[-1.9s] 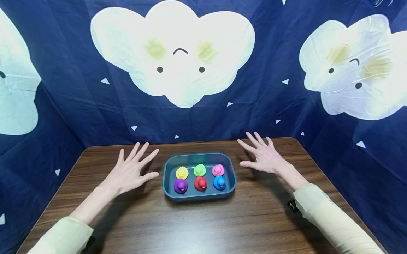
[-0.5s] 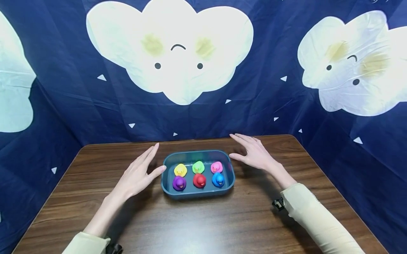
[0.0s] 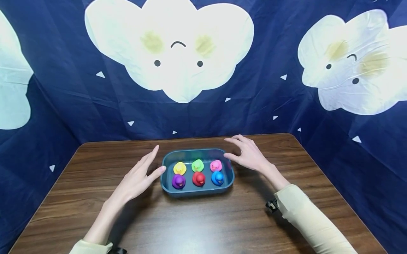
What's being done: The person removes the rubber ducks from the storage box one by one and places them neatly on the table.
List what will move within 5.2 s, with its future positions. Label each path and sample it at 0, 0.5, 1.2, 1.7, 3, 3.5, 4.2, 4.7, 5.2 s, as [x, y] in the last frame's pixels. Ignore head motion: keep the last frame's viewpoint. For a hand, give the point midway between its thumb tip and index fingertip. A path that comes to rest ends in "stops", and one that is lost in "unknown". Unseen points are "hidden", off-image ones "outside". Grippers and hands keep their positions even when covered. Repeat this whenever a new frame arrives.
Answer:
pink rubber duck: [216, 166] [216, 166] [216, 166] [216, 166] [215, 165] [216, 164] [215, 159] [221, 155] [230, 153]
left hand: [155, 157] [157, 162] [160, 171] [160, 173] unknown
right hand: [219, 148] [217, 149] [210, 157] [208, 162] [208, 166] [208, 165] [209, 159] [214, 155] [223, 152]

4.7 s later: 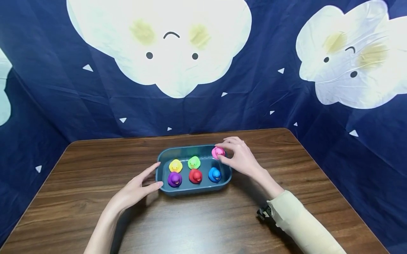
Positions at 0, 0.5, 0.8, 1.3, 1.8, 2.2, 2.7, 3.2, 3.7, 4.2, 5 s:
pink rubber duck: [218, 152] [227, 150] [231, 149] [237, 150] stops
right hand: [211, 152] [220, 149] [225, 149] [231, 150] [233, 152] [233, 154] [232, 155] [233, 155] [233, 152] [234, 145] [222, 151]

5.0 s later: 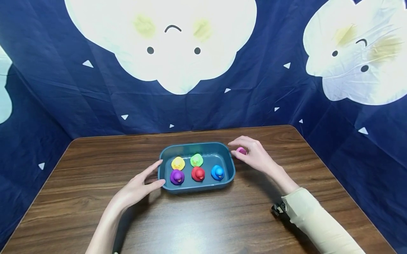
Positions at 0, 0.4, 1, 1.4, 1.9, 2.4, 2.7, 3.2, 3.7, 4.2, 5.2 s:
blue rubber duck: [218, 172] [218, 172] [218, 172] [218, 172] [218, 172] [217, 172] [217, 172] [216, 170] [217, 166] [218, 162] [224, 157]
right hand: [225, 149] [219, 155] [212, 166] [210, 171] [210, 173] [210, 174] [210, 173] [209, 172] [210, 166] [212, 161] [218, 155]

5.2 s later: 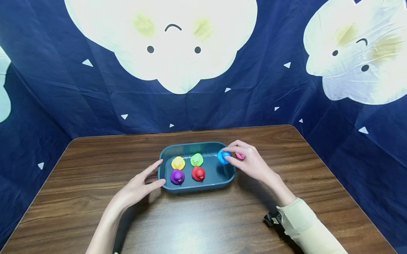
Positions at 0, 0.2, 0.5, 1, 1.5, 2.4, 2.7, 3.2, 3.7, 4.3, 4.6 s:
blue rubber duck: [224, 157] [228, 154] [235, 153] [245, 151] [253, 149] stops
right hand: [218, 155] [222, 153] [230, 151] [241, 149] [248, 146] [250, 147] [250, 148] [250, 150] [251, 150] [253, 144] [255, 137]

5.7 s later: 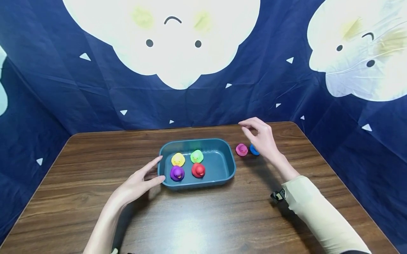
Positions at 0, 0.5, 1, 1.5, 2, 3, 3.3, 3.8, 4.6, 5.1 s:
right hand: [236, 125] [222, 129] [207, 136] [199, 141] [192, 146] [188, 152] [187, 154] [187, 156] [188, 158] [188, 155]

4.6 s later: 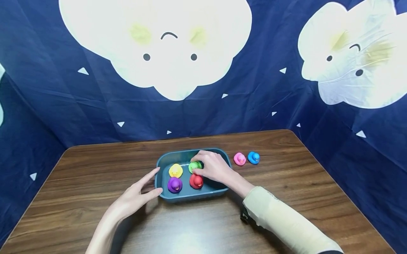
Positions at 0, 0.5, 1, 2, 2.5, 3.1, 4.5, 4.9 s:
green rubber duck: [195, 167] [195, 164] [196, 163] [208, 161] [216, 158] [223, 154] [247, 149] [254, 148]
right hand: [185, 167] [186, 164] [187, 163] [200, 162] [209, 158] [218, 154] [243, 149] [250, 148]

